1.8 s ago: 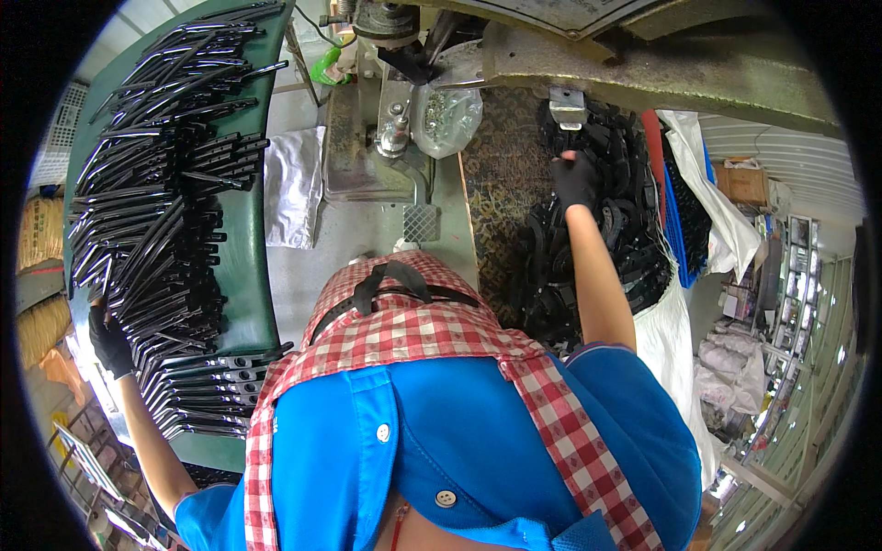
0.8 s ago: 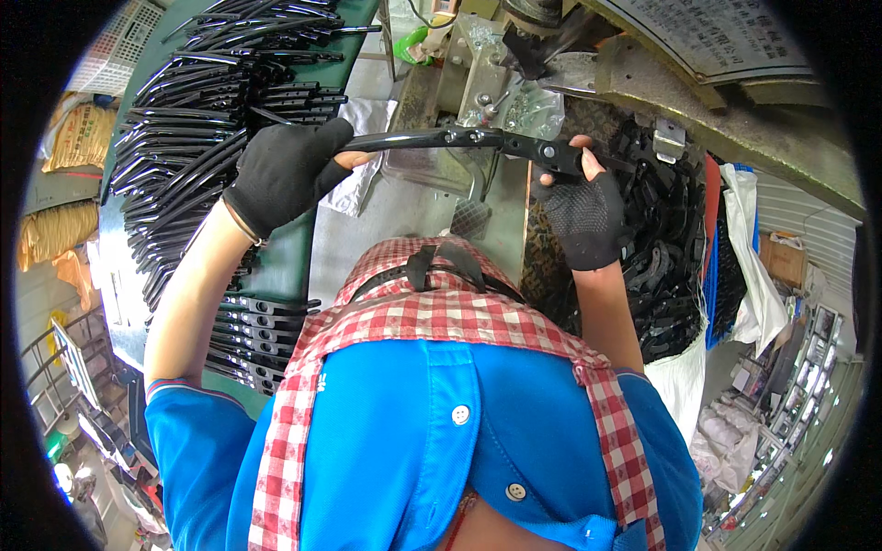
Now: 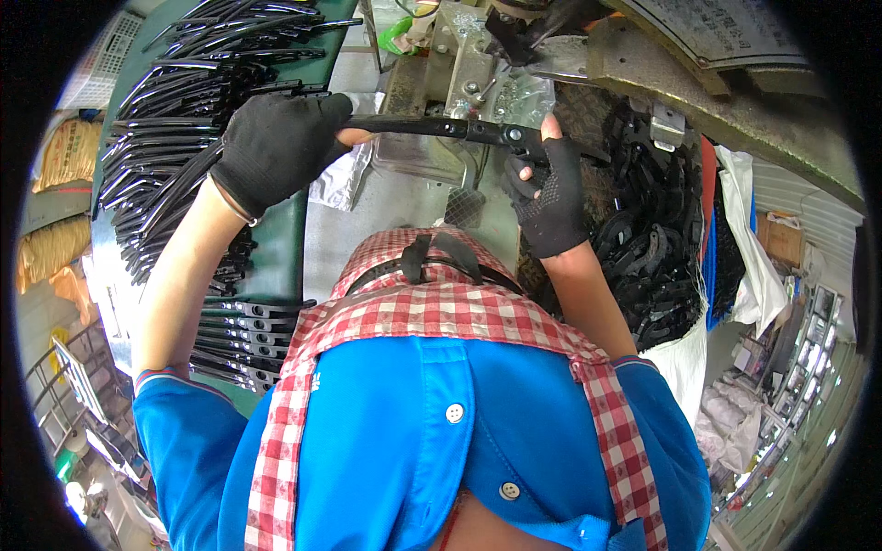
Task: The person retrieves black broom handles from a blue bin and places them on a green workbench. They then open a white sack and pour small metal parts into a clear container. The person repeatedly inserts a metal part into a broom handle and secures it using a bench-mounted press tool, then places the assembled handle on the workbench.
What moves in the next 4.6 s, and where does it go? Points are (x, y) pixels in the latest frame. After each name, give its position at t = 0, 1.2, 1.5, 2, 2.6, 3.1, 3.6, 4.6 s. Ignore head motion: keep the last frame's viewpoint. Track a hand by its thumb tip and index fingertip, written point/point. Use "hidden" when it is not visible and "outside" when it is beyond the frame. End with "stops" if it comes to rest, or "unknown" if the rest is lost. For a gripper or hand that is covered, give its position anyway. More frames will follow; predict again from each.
bent black metal handle tube: (306, 129) (316, 75) (318, 74) (312, 60) (322, 87) (159, 333) (182, 343) (200, 305)
black hinged bracket: (535, 143) (554, 90) (543, 101) (542, 116) (558, 82) (278, 252) (267, 317) (266, 310)
left hand: (362, 138)/(335, 117) (400, 77)/(386, 59) (405, 84)/(390, 68) (389, 82)/(394, 63) (403, 93)/(421, 68) (207, 293)/(211, 278) (211, 338)/(205, 330) (163, 196)/(155, 182)
right hand: (553, 123)/(526, 137) (564, 79)/(555, 93) (554, 88)/(544, 101) (529, 131)/(528, 130) (513, 106)/(519, 103) (512, 107)/(515, 99) (543, 70)/(542, 65) (582, 159)/(582, 155)

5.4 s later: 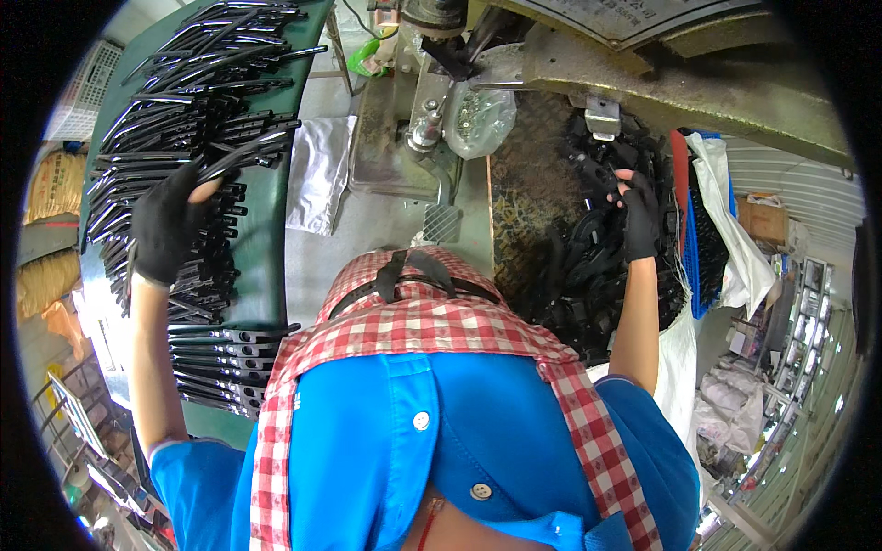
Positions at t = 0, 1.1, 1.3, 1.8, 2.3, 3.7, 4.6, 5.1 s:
bent black metal handle tube: (193, 179) (284, 176) (299, 135) (300, 117) (296, 98) (175, 314) (191, 334) (191, 334)
black hinged bracket: (604, 176) (490, 158) (507, 122) (497, 124) (510, 123) (284, 238) (253, 337) (253, 337)
left hand: (210, 184)/(198, 174) (353, 178)/(322, 169) (368, 135)/(339, 124) (382, 117)/(358, 109) (370, 112)/(367, 92) (194, 302)/(196, 287) (168, 295)/(161, 285) (156, 226)/(148, 210)
right hand: (619, 181)/(615, 179) (498, 140)/(519, 147) (518, 110)/(531, 118) (503, 106)/(515, 107) (501, 160)/(507, 155) (479, 120)/(486, 113) (488, 83)/(488, 84) (453, 160)/(455, 150)

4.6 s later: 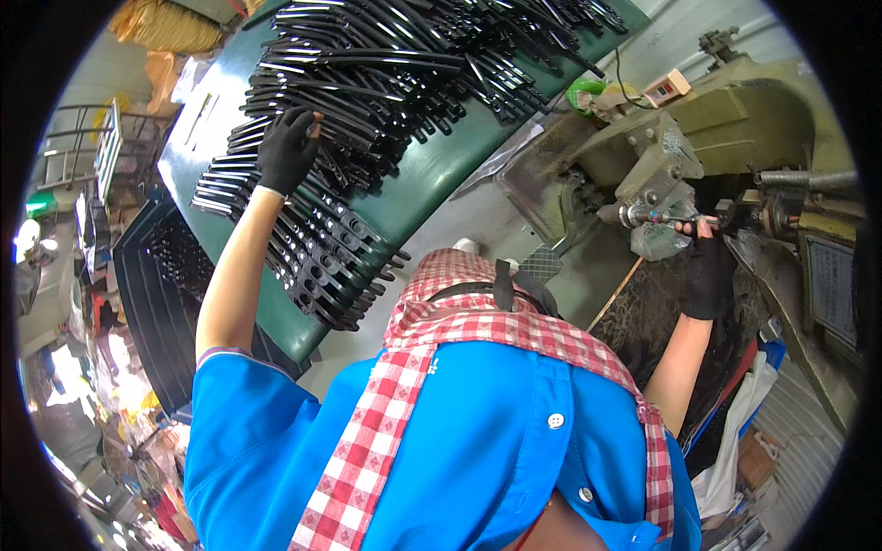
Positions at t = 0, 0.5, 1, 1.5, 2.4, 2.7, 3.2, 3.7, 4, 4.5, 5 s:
bent black metal handle tube: hidden (377, 53) (417, 21) (603, 157) (596, 143) (607, 138) (634, 130) (604, 114) (587, 98) (584, 99) (602, 124)
black hinged bracket: hidden hidden (685, 322) (704, 315) (663, 288) (669, 273) (692, 254) (673, 245) (679, 247) (684, 256) (720, 250)
left hand: (316, 130)/(316, 117) (347, 67)/(354, 49) (347, 23)/(379, 10) (591, 174)/(569, 144) (592, 176)/(583, 144) (598, 167)/(589, 138) (628, 159)/(616, 132) (624, 153)/(619, 135) (620, 154)/(622, 135) (610, 147)/(620, 133) (639, 175)/(661, 174)
right hand: (701, 221)/(699, 221) (638, 248)/(643, 241) (684, 309)/(690, 315) (746, 380)/(747, 372) (656, 301)/(677, 285) (664, 285)/(689, 267) (686, 265)/(701, 244) (662, 252)/(676, 254) (672, 259)/(693, 254) (627, 258)/(632, 253) (647, 232)/(651, 232)

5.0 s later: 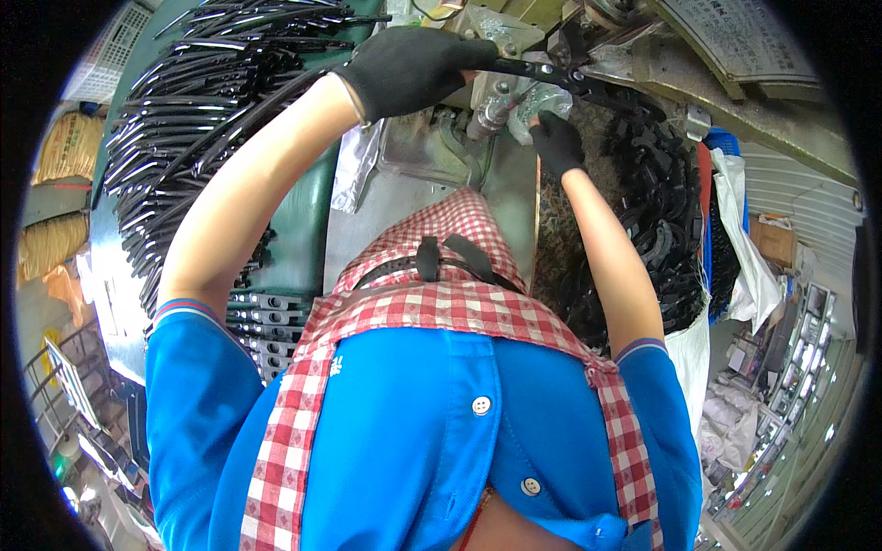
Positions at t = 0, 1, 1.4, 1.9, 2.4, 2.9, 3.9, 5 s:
bent black metal handle tube: (393, 65) (201, 319) (210, 297) stops
black hinged bracket: (599, 90) (279, 308) stops
bent black metal handle tube: hidden hidden hidden (184, 144) (193, 133) (397, 104) (394, 109) (370, 53)
black hinged bracket: hidden hidden hidden hidden (646, 156) (653, 168) (602, 141) (562, 112)
left hand: (464, 81)/(485, 63) (216, 310)/(211, 305) (181, 206)/(174, 195) (169, 159)/(171, 137) (172, 148)/(192, 118) (440, 124)/(403, 109) (444, 128)/(415, 114) (446, 79)/(440, 57)
right hand: (528, 121)/(533, 118) (550, 91)/(549, 92) (564, 83)/(559, 87) (574, 143)/(578, 139) (636, 150)/(644, 141) (718, 177)/(708, 184) (671, 128)/(666, 136) (579, 97)/(569, 111)

